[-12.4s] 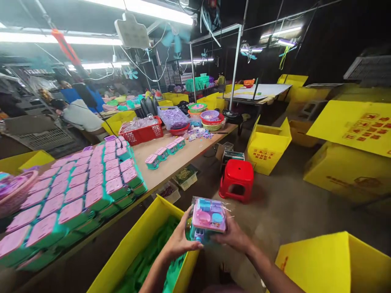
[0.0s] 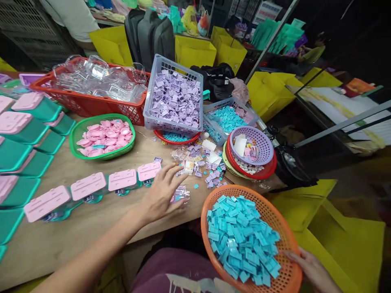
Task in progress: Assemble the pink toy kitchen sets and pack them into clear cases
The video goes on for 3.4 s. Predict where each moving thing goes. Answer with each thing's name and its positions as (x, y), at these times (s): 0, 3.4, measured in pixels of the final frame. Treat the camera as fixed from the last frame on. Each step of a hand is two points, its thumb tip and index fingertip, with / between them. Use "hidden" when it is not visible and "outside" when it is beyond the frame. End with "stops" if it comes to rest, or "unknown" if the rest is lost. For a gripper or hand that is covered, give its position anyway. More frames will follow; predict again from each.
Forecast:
toy kitchen set in clear packaging: (179, 195) (161, 197)
orange basket of blue parts: (249, 239) (209, 198)
left hand: (185, 201)/(187, 177) (132, 221)/(132, 211)

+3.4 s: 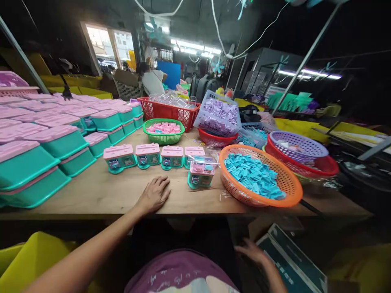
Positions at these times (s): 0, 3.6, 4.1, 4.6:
toy kitchen set in clear packaging: (201, 173) (272, 110) (264, 131) (264, 131)
left hand: (169, 190)/(170, 182) (269, 114)/(271, 102) (265, 134)/(270, 118) (237, 134)/(236, 126)

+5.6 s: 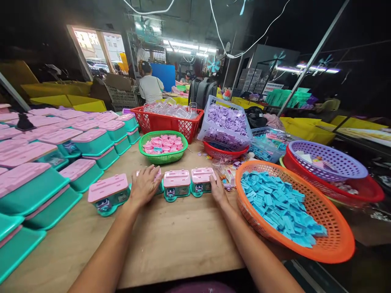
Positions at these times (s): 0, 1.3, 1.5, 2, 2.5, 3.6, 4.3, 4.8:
small blue plastic part: hidden hidden hidden hidden hidden hidden (223, 205) (161, 225)
small blue plastic part: hidden hidden hidden hidden (284, 175) (290, 192) (280, 198) (191, 218)
left hand: (161, 175)/(159, 168) (250, 189)/(252, 187) (255, 193)/(255, 191) (264, 199)/(266, 195) (255, 204)/(262, 198) unknown
right hand: (211, 175)/(210, 170) (265, 203)/(260, 195) (267, 204)/(263, 198) unknown

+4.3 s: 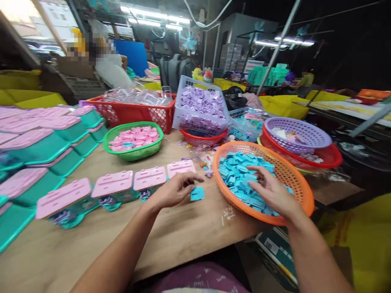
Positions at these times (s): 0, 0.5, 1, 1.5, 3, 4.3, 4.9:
small blue plastic part: (197, 194) (127, 227) (77, 235) (14, 200) (25, 199) hidden (63, 188)
small blue plastic part: (252, 177) (170, 210) (169, 213) (136, 204) (110, 175) stops
left hand: (197, 186)/(204, 183) (138, 225)/(144, 214) (97, 231)/(104, 216) (47, 192)/(56, 183) (36, 193)/(45, 183) (234, 167)/(238, 168) (182, 202)/(184, 202)
right hand: (246, 180)/(245, 171) (168, 216)/(169, 212) (167, 218)/(160, 209) (134, 208)/(127, 199) (106, 176)/(100, 171) (248, 170)/(243, 166) (204, 204)/(205, 203)

